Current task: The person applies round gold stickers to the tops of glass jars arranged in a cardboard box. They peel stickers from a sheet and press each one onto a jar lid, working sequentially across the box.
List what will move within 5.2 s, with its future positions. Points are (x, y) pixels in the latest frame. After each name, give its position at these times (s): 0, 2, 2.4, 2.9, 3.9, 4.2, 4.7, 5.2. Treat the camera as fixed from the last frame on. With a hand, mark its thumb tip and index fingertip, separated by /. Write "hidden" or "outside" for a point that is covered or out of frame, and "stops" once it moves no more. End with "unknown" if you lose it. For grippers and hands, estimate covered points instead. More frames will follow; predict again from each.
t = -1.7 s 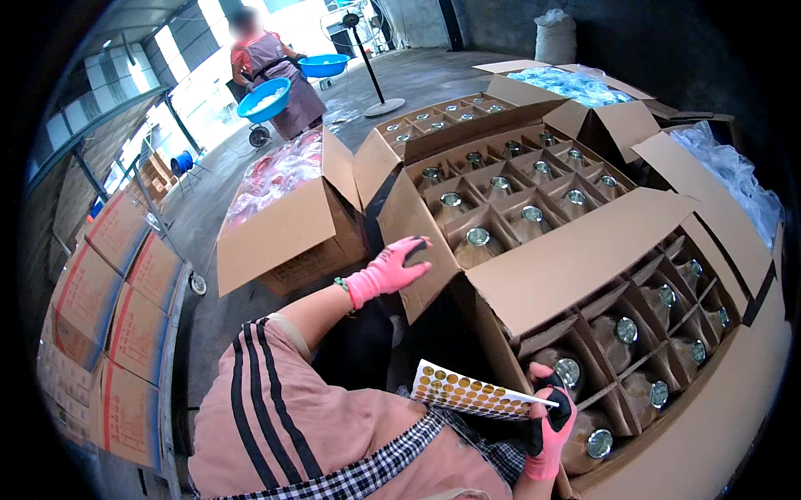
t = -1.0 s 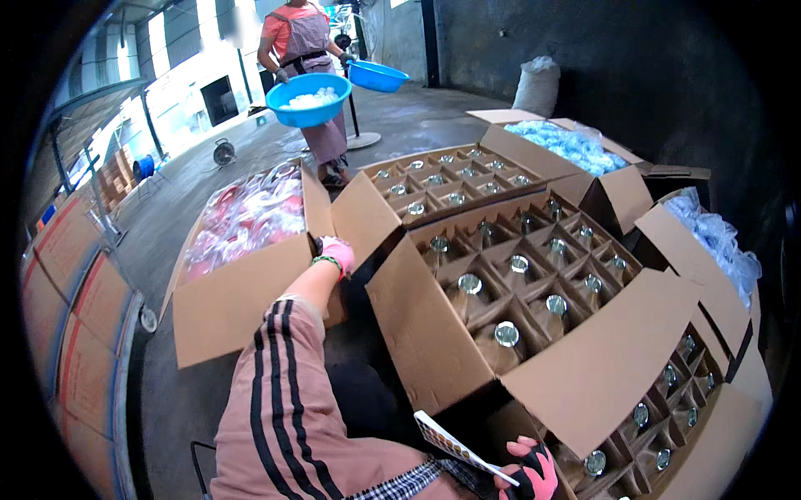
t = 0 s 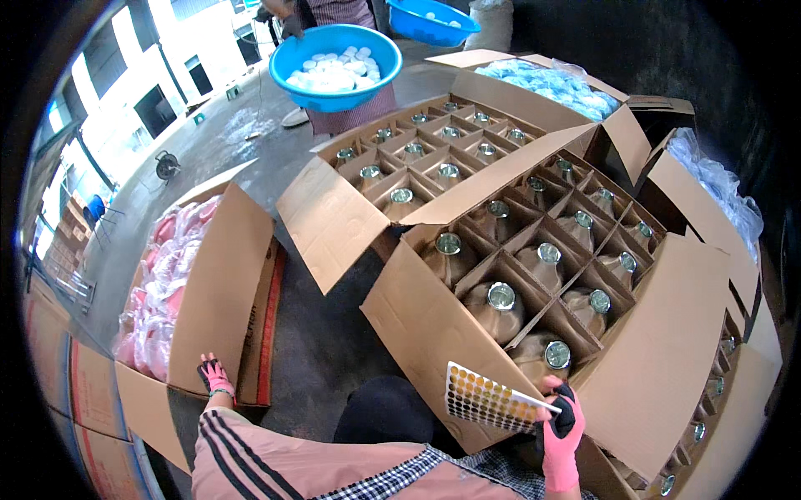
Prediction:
sheet of round gold stickers: (493, 401) (477, 391) (479, 388) (485, 382) (431, 311) (405, 280) (374, 243) (382, 262)
cardboard box of bagged pink parts: (198, 306) (239, 223) stops
divided cardboard box of jars: (526, 275) (563, 272) (560, 263) (560, 263) (560, 263) (560, 263) (542, 246) (554, 270)
divided cardboard box of jars: (425, 156) (425, 156) (445, 167) (433, 179) (430, 173) (436, 164) (435, 166) (410, 156)
left hand: (228, 374)/(223, 367) (400, 276)/(388, 249) (380, 247)/(358, 238) (393, 248)/(386, 244) (427, 261)/(445, 233) (424, 251)/(441, 235) (417, 245)/(433, 224) (391, 204)/(396, 197)
right hand: (536, 408)/(540, 408) (500, 363)/(505, 350) (511, 359)/(511, 347) (527, 378)/(530, 375) (486, 290)/(484, 302) (451, 276)/(458, 286) (422, 249)/(432, 246) (432, 276)/(435, 272)

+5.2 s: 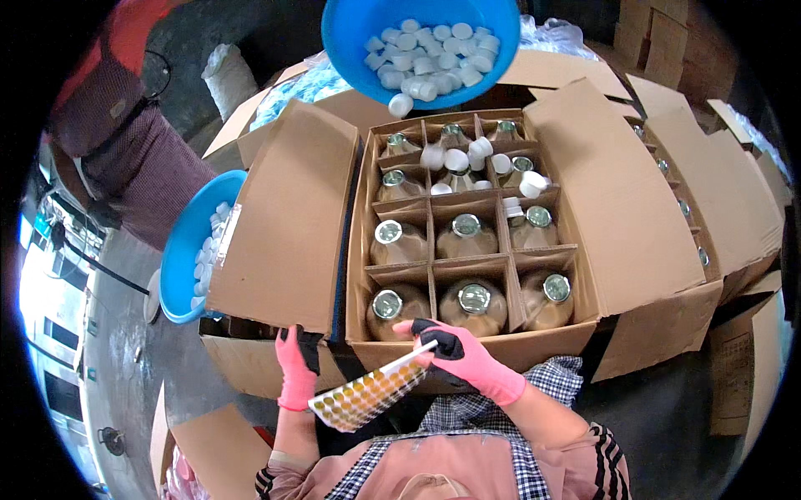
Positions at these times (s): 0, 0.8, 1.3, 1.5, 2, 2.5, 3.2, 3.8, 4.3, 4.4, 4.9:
sheet of round gold stickers: (369, 394) (433, 331) (431, 332) (427, 344) (436, 359) (436, 354) (437, 354) (453, 376) (442, 373) (441, 373) (453, 352)
divided cardboard box of jars: (466, 231) (463, 247) stops
divided cardboard box of jars: (269, 269) (287, 282) stops
round gold sticker: hidden hidden hidden hidden hidden hidden hidden (539, 312) (531, 310) (530, 309) (523, 307)
left hand: (299, 324)/(296, 313) (400, 323)/(367, 277) (395, 333)/(393, 320) (404, 353)/(400, 333) (417, 357)/(414, 347) (415, 355)/(417, 342) (418, 357)/(419, 345) (432, 364)/(432, 357) (423, 358)/(432, 347) (423, 356)/(434, 346) (435, 347)/(434, 344)
right hand: (418, 360)/(413, 353) (477, 313)/(474, 313) (479, 319)/(494, 289) (460, 348)/(471, 317) (472, 361)/(481, 347) (479, 357)/(480, 344) (479, 355)/(477, 346) (553, 310)/(554, 302) (551, 305)/(548, 295) (551, 302)/(547, 291) (479, 363)/(486, 342)

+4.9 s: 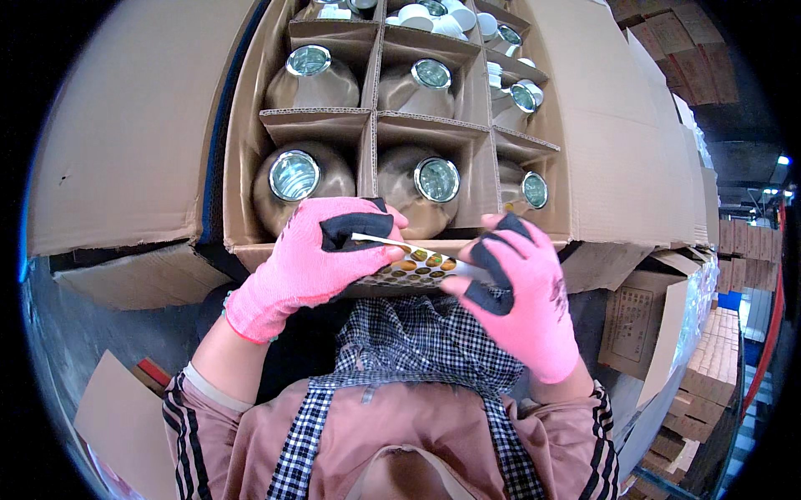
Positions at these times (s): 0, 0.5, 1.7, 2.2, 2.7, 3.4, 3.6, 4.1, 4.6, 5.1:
sheet of round gold stickers: (422, 266) (426, 270) (431, 276) (468, 371) (469, 343) (447, 283) (445, 292) (439, 276) (475, 341) (489, 351)
round gold sticker: hidden hidden (497, 298) (442, 239) (406, 204) stops
round gold sticker: hidden hidden hidden hidden hidden hidden hidden hidden (323, 230) (299, 219)
left hand: (395, 258)/(389, 250) (410, 281)/(389, 269) (409, 270)/(404, 256) (447, 371)/(453, 347) (444, 339)/(445, 317) (433, 290)/(424, 284) (431, 288)/(424, 281) (427, 272)/(427, 257) (460, 333)/(460, 312) (471, 343)/(470, 330)
right hand: (457, 285)/(473, 256) (472, 281)/(480, 264) (490, 295)/(507, 288) (423, 208)/(415, 196) (484, 195)/(508, 152) (481, 290)/(496, 278) (482, 292)/(491, 274) (487, 283)/(479, 273) (357, 219)/(353, 201) (312, 205)/(295, 193)

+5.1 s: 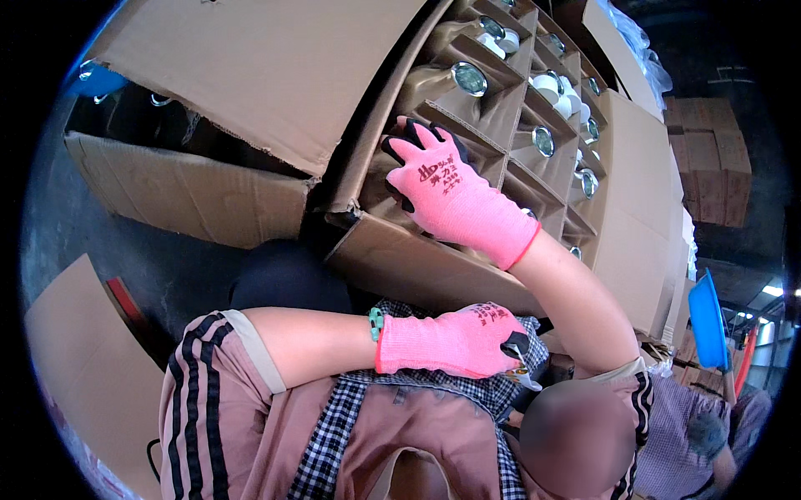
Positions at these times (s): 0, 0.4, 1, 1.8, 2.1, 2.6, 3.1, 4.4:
sheet of round gold stickers: (523, 371) (520, 357) (532, 284) (542, 303) (527, 318) (526, 324) (534, 284) (520, 270)
round gold sticker: (441, 215) (407, 201) stops
round gold sticker: hidden hidden hidden (575, 178) (539, 150) (490, 118) (454, 99) (454, 99)
left hand: (513, 362)/(509, 352) (518, 353)/(511, 341) (515, 284)/(520, 270) (522, 288)/(514, 274) (521, 303)/(515, 284) (525, 308)/(517, 289) (527, 260)/(523, 252) (515, 242)/(512, 244)
right hand: (415, 202)/(405, 184) (422, 182)/(428, 153) (552, 298)/(564, 286) (570, 176)/(579, 170) (462, 104)/(459, 93) (454, 96)/(446, 77) (563, 262)/(582, 229) (542, 264)/(553, 250)

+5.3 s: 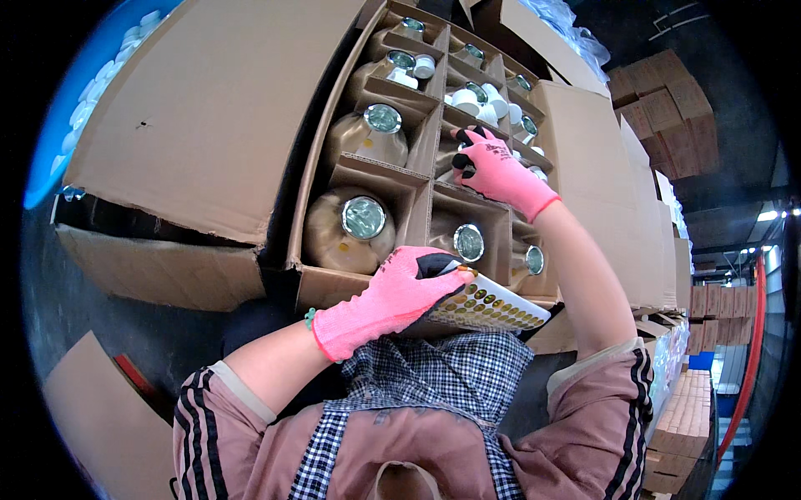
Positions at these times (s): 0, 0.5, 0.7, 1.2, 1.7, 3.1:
sheet of round gold stickers: (488, 306) (486, 311) (489, 311) (468, 287) (462, 296) (479, 293)
left hand: (469, 277)/(459, 281) (468, 276)/(458, 282) (469, 275)/(459, 281) (456, 265)/(450, 259) (448, 264)/(443, 265) (444, 259)/(439, 257)
right hand: (462, 182)/(463, 171) (465, 166)/(458, 149) (464, 162)/(463, 140) (489, 274)/(499, 261) (472, 268)/(482, 254) (518, 197)/(515, 184)

